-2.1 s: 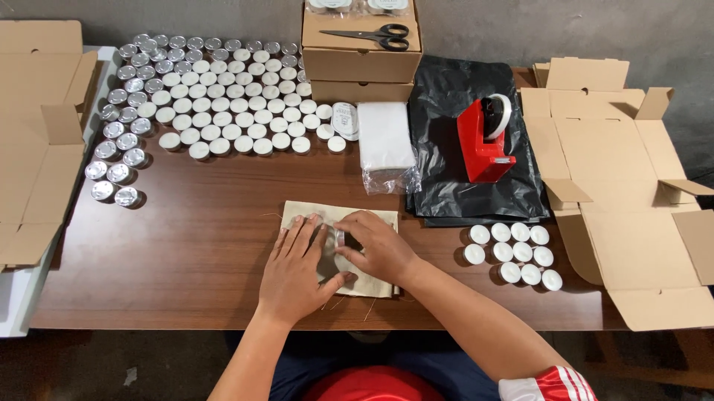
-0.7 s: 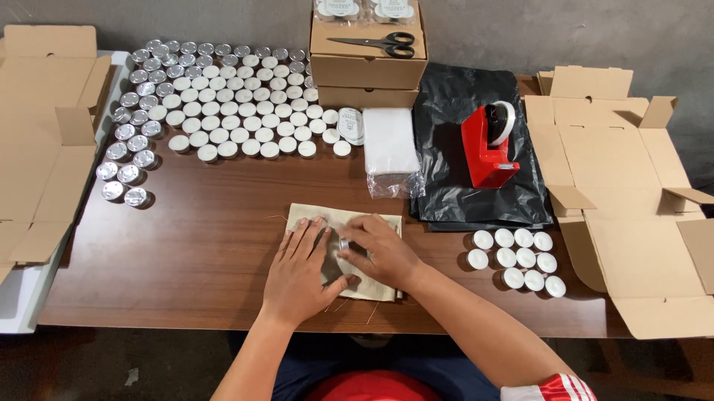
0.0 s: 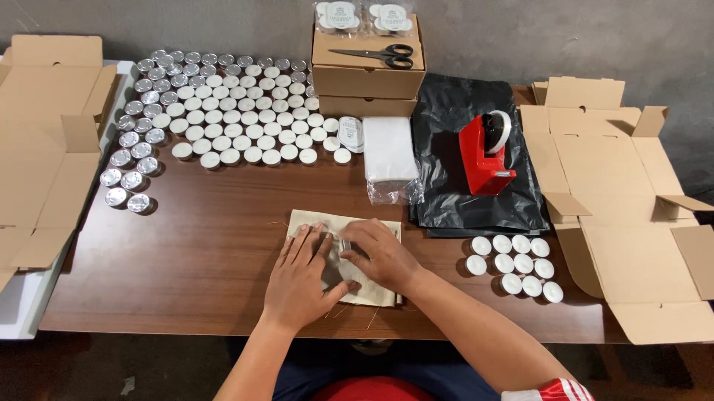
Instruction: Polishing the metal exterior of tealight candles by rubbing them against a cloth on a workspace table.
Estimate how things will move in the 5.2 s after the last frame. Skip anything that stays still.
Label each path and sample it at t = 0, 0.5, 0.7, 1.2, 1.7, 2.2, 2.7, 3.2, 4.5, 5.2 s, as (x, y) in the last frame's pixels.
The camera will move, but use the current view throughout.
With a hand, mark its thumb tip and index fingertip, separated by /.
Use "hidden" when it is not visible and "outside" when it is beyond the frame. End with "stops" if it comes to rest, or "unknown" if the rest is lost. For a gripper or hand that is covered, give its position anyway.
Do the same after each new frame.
right hand: (337, 253)/(339, 237) (341, 263)/(337, 242) (339, 250)/(341, 235) (340, 251)/(338, 232) (339, 258)/(342, 242) (340, 270)/(342, 253) (338, 267)/(344, 247) (340, 256)/(343, 235) (337, 266)/(340, 246) (339, 270)/(342, 250)

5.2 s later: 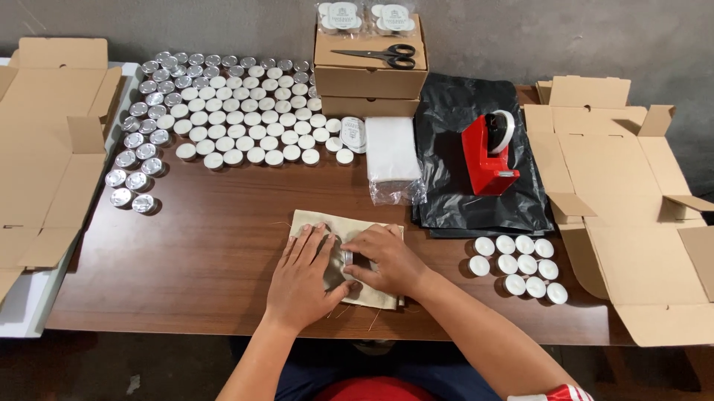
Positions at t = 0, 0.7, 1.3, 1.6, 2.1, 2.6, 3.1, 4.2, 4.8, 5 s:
tealight candle in silver metal cup: (348, 258) (348, 241) (344, 252) (344, 251) (345, 256) (347, 258) (346, 279) (373, 228) (361, 274) (374, 233)
left hand: (351, 285)/(332, 237) (355, 284)/(333, 237) (354, 286)/(332, 237) (363, 291)/(333, 234) (362, 298)/(330, 233) (363, 300)/(329, 234) (356, 295)/(327, 233) (363, 304)/(328, 233) stops
right hand: (342, 269)/(345, 250) (346, 249)/(344, 227) (339, 264)/(342, 244) (336, 265)/(338, 246) (339, 268)/(340, 252) (340, 268)/(343, 251) (345, 290)/(345, 272) (370, 236)/(372, 221) (358, 286)/(359, 269) (370, 243)/(373, 227)

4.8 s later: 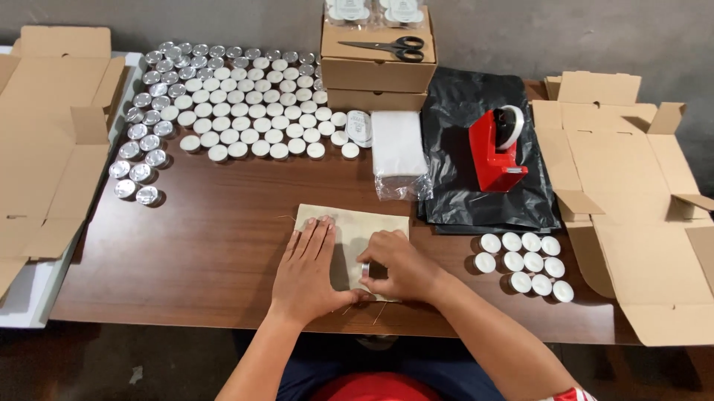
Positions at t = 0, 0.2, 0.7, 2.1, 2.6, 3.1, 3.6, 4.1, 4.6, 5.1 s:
tealight candle in silver metal cup: (365, 270) (378, 229) (380, 226) (351, 263) (353, 255) (353, 242) (357, 240) (348, 250) (346, 269) (348, 254)
right hand: (361, 282)/(363, 264) (374, 239)/(378, 222) (374, 237)/(377, 221) (349, 274)/(348, 255) (349, 263)/(349, 248) (348, 253)/(351, 232) (355, 235)/(353, 231) (346, 262)/(347, 238) (345, 283)/(346, 261) (348, 266)/(346, 244)

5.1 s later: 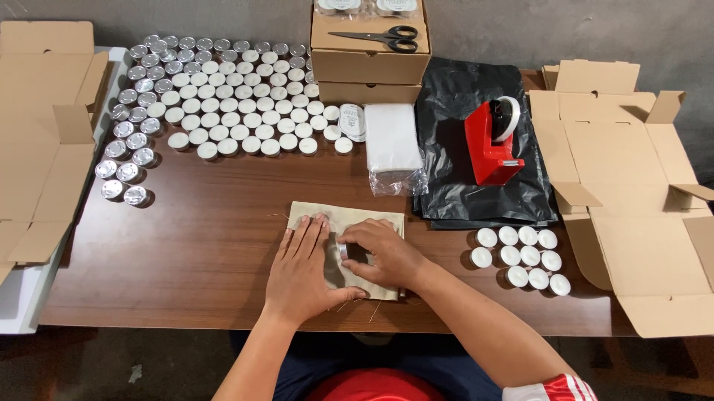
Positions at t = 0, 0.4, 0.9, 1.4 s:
tealight candle in silver metal cup: (343, 252) (353, 230) (355, 227) (365, 220)
right hand: (342, 264)/(340, 242) (348, 242)/(350, 229) (353, 239)/(356, 223) (360, 227)/(364, 215)

